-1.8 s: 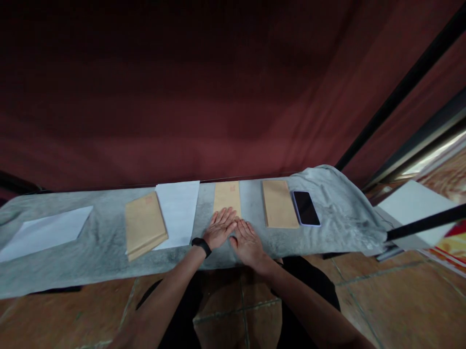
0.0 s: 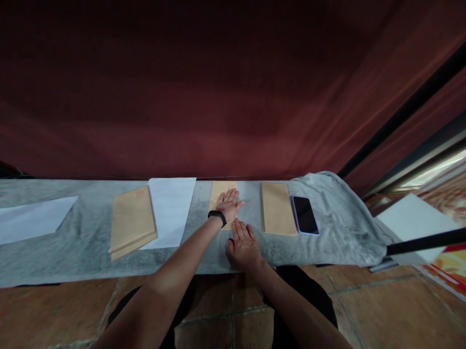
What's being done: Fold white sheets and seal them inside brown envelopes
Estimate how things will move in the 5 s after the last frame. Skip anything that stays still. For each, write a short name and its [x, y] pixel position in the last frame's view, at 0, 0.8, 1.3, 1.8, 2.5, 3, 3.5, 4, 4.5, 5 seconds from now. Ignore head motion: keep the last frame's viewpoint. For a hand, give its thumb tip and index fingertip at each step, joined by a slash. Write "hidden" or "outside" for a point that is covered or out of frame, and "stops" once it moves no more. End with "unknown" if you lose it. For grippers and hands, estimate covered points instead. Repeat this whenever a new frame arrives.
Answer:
brown envelope: [223, 204] [223, 205] [223, 205] [223, 202] [231, 202] [224, 211] stops
left hand: [242, 203]/[238, 193] [235, 226]/[237, 215] [212, 230]/[208, 217] [216, 221]/[214, 218] [233, 225]/[229, 221] [221, 235]/[218, 225] [216, 224]/[217, 216] [238, 206]/[238, 196] [238, 213]/[241, 202] [238, 230]/[241, 217]
right hand: [230, 240]/[232, 225] [230, 241]/[232, 227] [230, 241]/[232, 224] [228, 238]/[231, 221] [234, 219]/[222, 225] [237, 228]/[230, 221] [219, 253]/[218, 234] [225, 248]/[214, 246] [240, 228]/[235, 230] [241, 225]/[238, 226]

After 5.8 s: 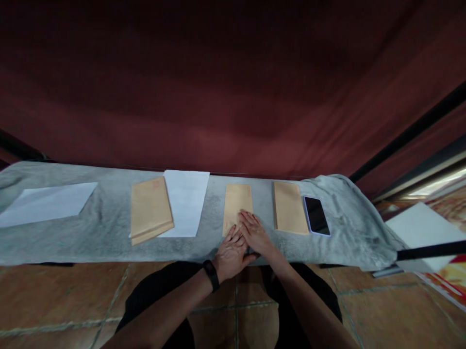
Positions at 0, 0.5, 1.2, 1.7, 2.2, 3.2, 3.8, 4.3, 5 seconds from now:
left hand: [256, 257]/[254, 237] [257, 258]/[258, 238] [256, 259]/[256, 240] [239, 244]/[247, 236] [232, 240]/[242, 233] [255, 258]/[256, 238] [252, 252]/[255, 241] [247, 241]/[250, 231] [251, 208]/[252, 199]
right hand: [242, 226]/[237, 216] [241, 207]/[246, 196] [245, 219]/[247, 207] [247, 228]/[248, 215] [251, 228]/[247, 215] [243, 207]/[246, 197] [246, 217]/[245, 205] [247, 228]/[244, 212] [245, 231]/[242, 224]

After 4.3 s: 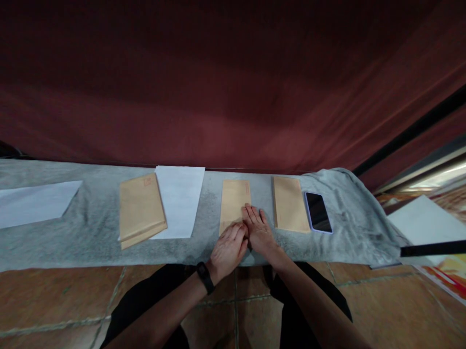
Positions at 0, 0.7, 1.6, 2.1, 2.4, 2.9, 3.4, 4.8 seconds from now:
left hand: [245, 241]/[248, 230] [249, 205]/[250, 195] [246, 215]/[249, 202] [241, 222]/[242, 208] [235, 222]/[232, 207] [228, 223]/[231, 207] [230, 221]/[229, 205] [241, 207]/[235, 196]
right hand: [246, 226]/[242, 210] [244, 229]/[241, 222] [245, 230]/[242, 233] [246, 229]/[243, 233] [248, 222]/[244, 223] [228, 210]/[232, 199] [237, 203]/[247, 192] [241, 208]/[241, 196]

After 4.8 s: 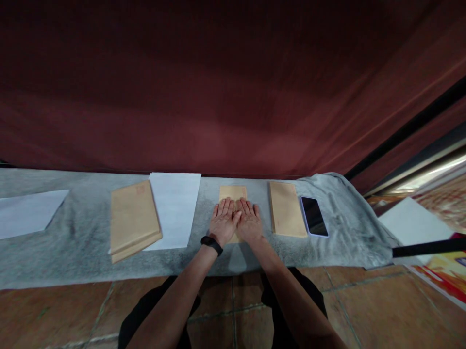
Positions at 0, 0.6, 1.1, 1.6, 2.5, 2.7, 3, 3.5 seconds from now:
left hand: [238, 213]/[232, 202] [232, 216]/[225, 203] [238, 228]/[237, 212] [237, 236]/[236, 218] [228, 223]/[224, 209] [244, 219]/[242, 206] [246, 216]/[241, 204] [235, 215]/[228, 202]
right hand: [238, 214]/[238, 203] [241, 214]/[244, 203] [244, 215]/[246, 203] [243, 216]/[246, 204] [241, 222]/[244, 208] [246, 224]/[244, 209] [247, 224]/[245, 209] [246, 222]/[248, 209]

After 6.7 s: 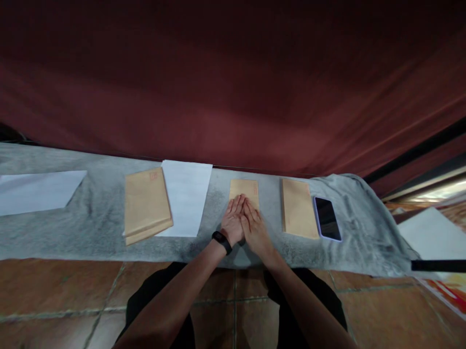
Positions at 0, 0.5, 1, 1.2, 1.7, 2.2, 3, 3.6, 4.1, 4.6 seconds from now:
left hand: [246, 218]/[246, 202] [236, 208]/[233, 195] [252, 229]/[254, 211] [246, 224]/[248, 207] [238, 214]/[234, 200] [245, 222]/[248, 206] [251, 212]/[252, 199] [242, 209]/[237, 195] [254, 235]/[253, 215] [250, 233]/[256, 224]
right hand: [244, 219]/[243, 205] [253, 216]/[254, 203] [248, 207]/[245, 198] [246, 206]/[246, 196] [251, 210]/[257, 197] [253, 220]/[254, 206] [256, 222]/[257, 207] [256, 222]/[259, 207] [264, 220]/[258, 213] [263, 211]/[256, 211]

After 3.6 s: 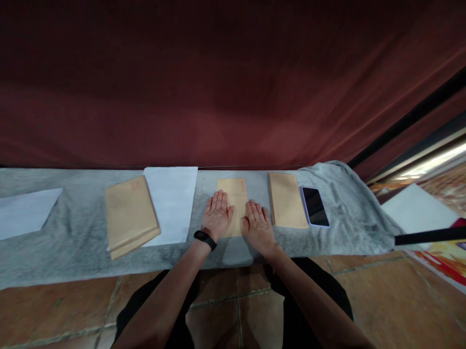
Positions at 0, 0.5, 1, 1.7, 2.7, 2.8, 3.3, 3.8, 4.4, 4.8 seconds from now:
brown envelope: [232, 206] [231, 205] [228, 203] [229, 195] [234, 205] stops
left hand: [230, 208]/[225, 194] [245, 232]/[242, 213] [240, 231]/[246, 222] [225, 214]/[218, 219] [231, 222]/[228, 214] [240, 222]/[239, 211] [244, 210]/[248, 199] [248, 194]/[247, 183] [244, 223]/[249, 210] [243, 246]/[247, 226]
right hand: [245, 220]/[247, 204] [253, 216]/[248, 210] [250, 207]/[245, 209] [239, 213]/[238, 215] [235, 231]/[235, 213] [235, 231]/[235, 214] [237, 234]/[229, 227] [239, 229]/[234, 227] [247, 227]/[244, 227] [250, 226]/[247, 224]

